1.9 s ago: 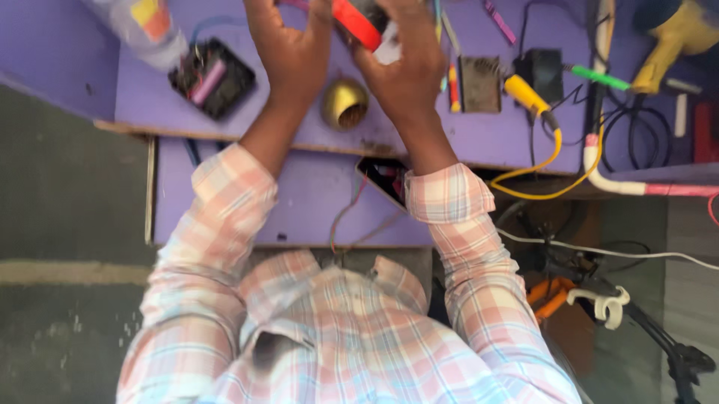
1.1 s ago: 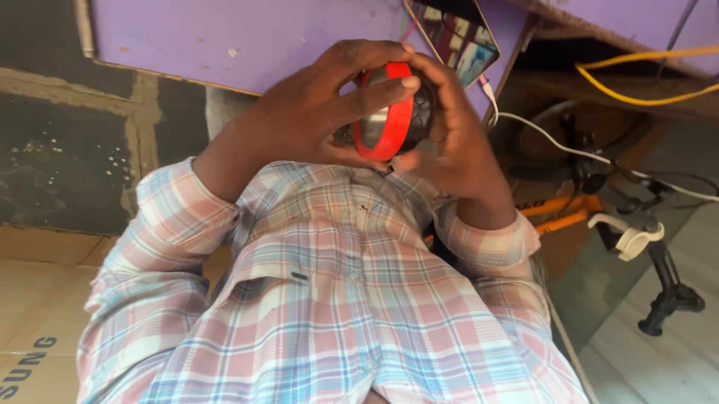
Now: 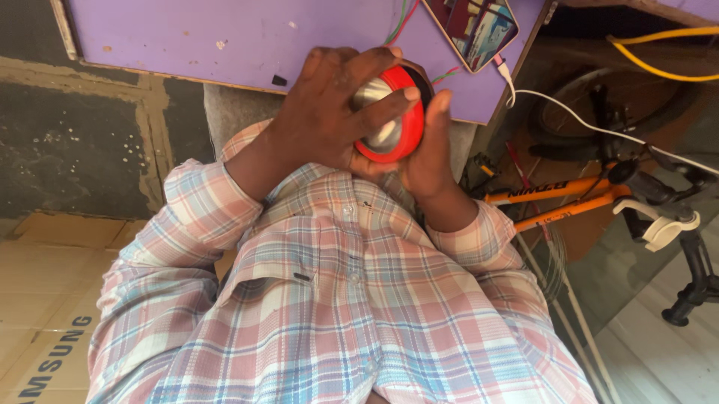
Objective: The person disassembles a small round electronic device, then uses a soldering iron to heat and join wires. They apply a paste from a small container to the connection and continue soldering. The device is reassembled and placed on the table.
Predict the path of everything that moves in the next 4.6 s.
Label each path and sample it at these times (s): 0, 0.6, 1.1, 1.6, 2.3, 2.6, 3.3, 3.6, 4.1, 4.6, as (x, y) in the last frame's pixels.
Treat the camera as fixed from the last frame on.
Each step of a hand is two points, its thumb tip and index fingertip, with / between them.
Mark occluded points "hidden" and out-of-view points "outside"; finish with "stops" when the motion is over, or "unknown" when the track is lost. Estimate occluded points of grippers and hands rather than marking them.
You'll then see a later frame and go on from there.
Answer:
red plastic bezel ring: (390, 114) (371, 106) (317, 52) (319, 45) (332, 46) (332, 46) (358, 70) (359, 69) (359, 63) (355, 58)
round black lamp housing: (413, 95) (390, 91) (353, 63) (353, 64) (359, 69) (358, 71) (379, 85) (382, 83) (382, 78) (382, 70)
silver reflector with lens and wires: (379, 114) (360, 108) hidden hidden hidden hidden hidden hidden hidden hidden
left hand: (396, 171)/(405, 89) (393, 159)/(382, 70) (309, 103)/(323, 4) (275, 47)/(342, 20) (284, 43)/(366, 12) (287, 30)/(377, 19) (316, 108)/(360, 16) (333, 114)/(355, 12) (333, 106)/(352, 15) (345, 106)/(344, 16)
right hand: (444, 104)/(385, 73) (421, 78)/(359, 63) (491, 87)/(394, 49) (430, 97)/(409, 44) (353, 149)/(418, 42) (351, 147)/(416, 40) (365, 126)/(421, 49) (364, 127)/(422, 49) (363, 143)/(427, 45) (375, 135)/(391, 134)

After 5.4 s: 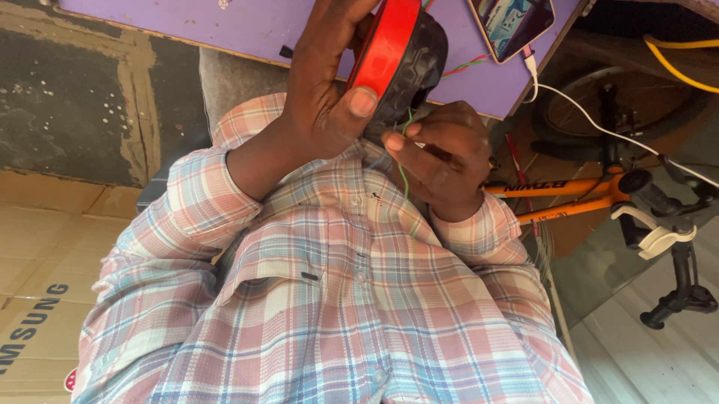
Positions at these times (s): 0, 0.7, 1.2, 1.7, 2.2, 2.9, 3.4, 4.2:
red plastic bezel ring: (384, 49) (379, 56) (386, 62) (375, 44) (415, 48) (495, 70) (428, 68) (408, 93)
round black lamp housing: (412, 67) (410, 73) (418, 75) (410, 62) (448, 52) (440, 67) (435, 76) (434, 81)
silver reflector with lens and wires: hidden hidden hidden hidden hidden (495, 71) (418, 71) (395, 100)
left hand: (367, 104)/outside (351, 108)/outside (365, 124)/(383, 9) (366, 64)/outside (371, 12)/(414, 29) (426, 167)/(409, 17) (430, 164)/(437, 31) (441, 124)/(433, 39)
right hand: (381, 137)/(388, 144) (372, 143)/(380, 156) (376, 151)/(392, 157) (409, 130)/(462, 92) (406, 126)/outside (597, 84)/(477, 7) (525, 68)/(443, 22) (449, 83)/(416, 40)

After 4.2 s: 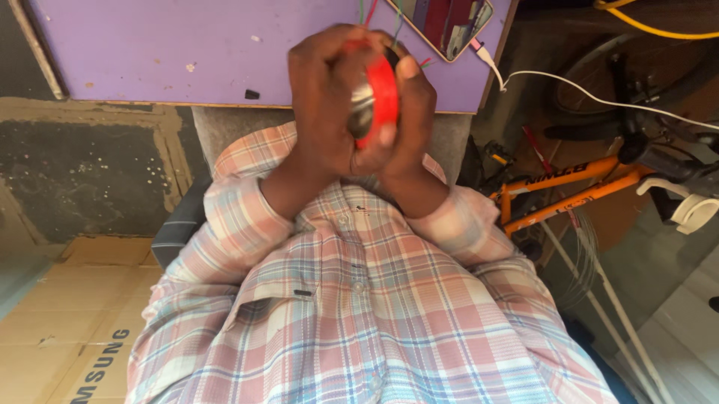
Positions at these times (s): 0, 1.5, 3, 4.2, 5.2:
red plastic bezel ring: (374, 94) (309, 70) (222, 48) stops
round black lamp housing: (393, 79) (359, 45) (334, 41) (381, 40) (382, 46)
silver reflector with lens and wires: (361, 103) hidden hidden (376, 54) (379, 58)
left hand: (403, 118)/(376, 40) (328, 87)/outside (304, 39)/outside (403, 101)/(330, 24) (401, 112)/(336, 45)
right hand: (412, 77)/(375, 44) (369, 60)/outside (315, 73)/outside (444, 26)/outside (448, 22)/outside

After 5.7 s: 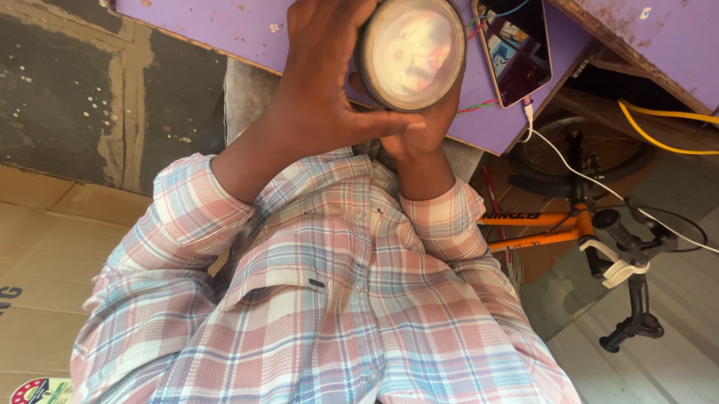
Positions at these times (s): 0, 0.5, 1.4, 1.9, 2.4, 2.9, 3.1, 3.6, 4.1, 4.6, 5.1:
round black lamp housing: (409, 54) (407, 55) (376, 50) (377, 67) (389, 73) (410, 56) (410, 57) (416, 70) (405, 63) (404, 68) (409, 77)
silver reflector with lens and wires: (412, 53) (413, 53) (408, 63) (405, 70) (404, 77) hidden hidden hidden hidden (436, 32) hidden
left hand: (414, 128)/outside (408, 139)/outside (406, 125)/outside (386, 157)/(372, 14) (343, 130)/outside (398, 130)/(385, 66) (394, 136)/(406, 77) (390, 125)/(400, 82) (408, 117)/(386, 55) (400, 130)/(388, 64) (401, 163)/(386, 71)
right hand: (446, 63)/(432, 22) (447, 65)/(410, 31) (440, 90)/(455, 79) (415, 112)/(447, 124) (381, 158)/(466, 80) (486, 122)/(442, 45) (478, 77)/(431, 55) (474, 88)/(445, 52) (434, 125)/(446, 49) (460, 81)/(420, 46) (432, 103)/(439, 34)

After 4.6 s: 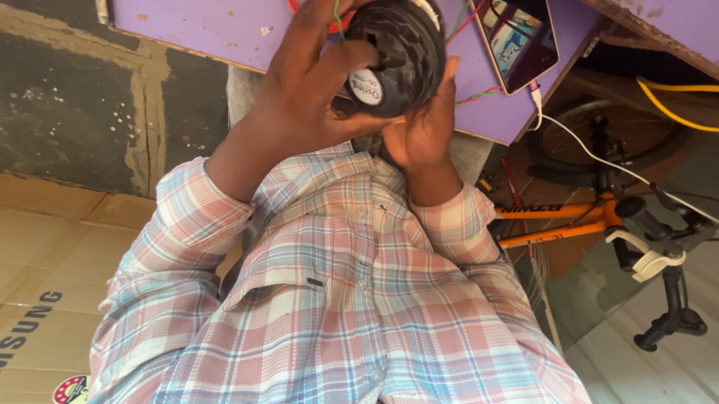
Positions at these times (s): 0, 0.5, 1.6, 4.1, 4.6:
round black lamp housing: (391, 56) (392, 65) (388, 74) hidden hidden
silver reflector with lens and wires: (425, 16) hidden (427, 49) (422, 70) (426, 71)
left hand: (390, 120)/(368, 53) (392, 154)/(365, 61) (387, 153)/(368, 26) unknown
right hand: (454, 65)/(410, 33) (419, 90)/(423, 18) (438, 68)/(414, 15) (478, 76)/(433, 20) (478, 79)/(442, 23)

